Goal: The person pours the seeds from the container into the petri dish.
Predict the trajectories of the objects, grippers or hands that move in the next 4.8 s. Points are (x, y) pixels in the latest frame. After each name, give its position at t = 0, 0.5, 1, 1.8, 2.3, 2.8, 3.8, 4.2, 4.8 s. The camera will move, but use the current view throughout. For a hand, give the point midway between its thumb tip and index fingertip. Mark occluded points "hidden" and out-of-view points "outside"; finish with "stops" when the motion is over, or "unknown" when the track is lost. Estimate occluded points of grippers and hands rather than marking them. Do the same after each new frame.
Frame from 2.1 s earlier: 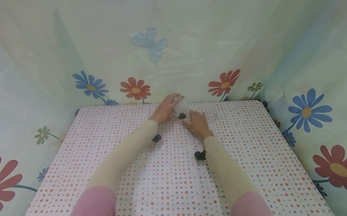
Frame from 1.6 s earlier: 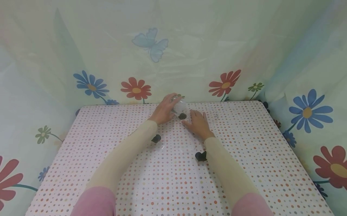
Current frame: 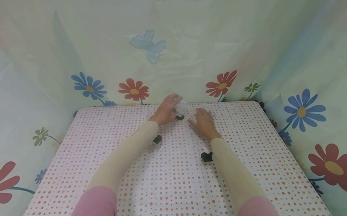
clear plastic seed container: (179, 107) (181, 107) (183, 107) (185, 108) (186, 108) (187, 108) (190, 108) (191, 108) (193, 108)
left hand: (187, 106) (189, 105) (190, 105) (193, 106) (194, 106) (194, 106) (198, 107) stops
right hand: (200, 114) (204, 114) (207, 115) (211, 116) (213, 115) (216, 115) (218, 117) stops

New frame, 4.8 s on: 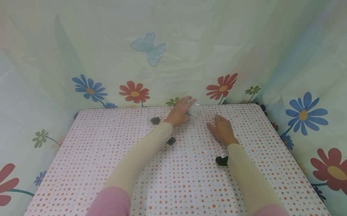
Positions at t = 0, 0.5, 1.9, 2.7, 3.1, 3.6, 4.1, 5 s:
clear plastic seed container: (194, 110) (195, 110) (201, 111) (202, 111) (203, 111) (205, 111) (206, 111) (208, 111)
left hand: (201, 108) (203, 108) (208, 109) unknown

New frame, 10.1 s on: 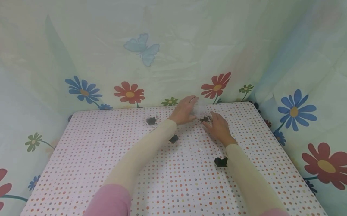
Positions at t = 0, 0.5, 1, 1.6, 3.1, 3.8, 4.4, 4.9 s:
clear plastic seed container: (198, 109) (196, 109) (192, 108) (186, 107) (173, 110) (169, 109) (161, 110) (153, 112)
left hand: (205, 107) (204, 107) (200, 105) (195, 105) (181, 108) (176, 109) (167, 109) (160, 111)

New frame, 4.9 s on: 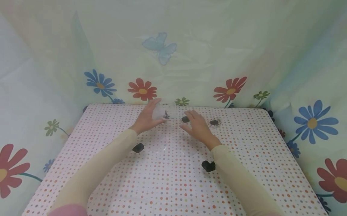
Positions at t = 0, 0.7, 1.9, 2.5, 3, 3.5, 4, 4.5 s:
clear plastic seed container: (164, 111) (156, 112) (146, 115) (142, 116) (138, 116) (136, 118) (135, 119) (135, 120)
left hand: (171, 110) (163, 111) (153, 113) (148, 114) (144, 116) (141, 117) (138, 118) (138, 117)
right hand: (190, 118) (185, 119) (181, 120) (180, 119) (179, 119) (177, 120) stops

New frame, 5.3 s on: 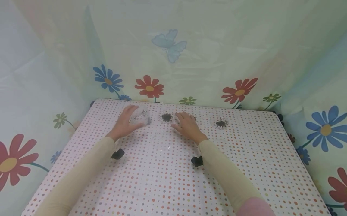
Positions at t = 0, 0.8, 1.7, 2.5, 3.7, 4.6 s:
left hand: (149, 115) (155, 120) (161, 128) (167, 137) (172, 141) (171, 138)

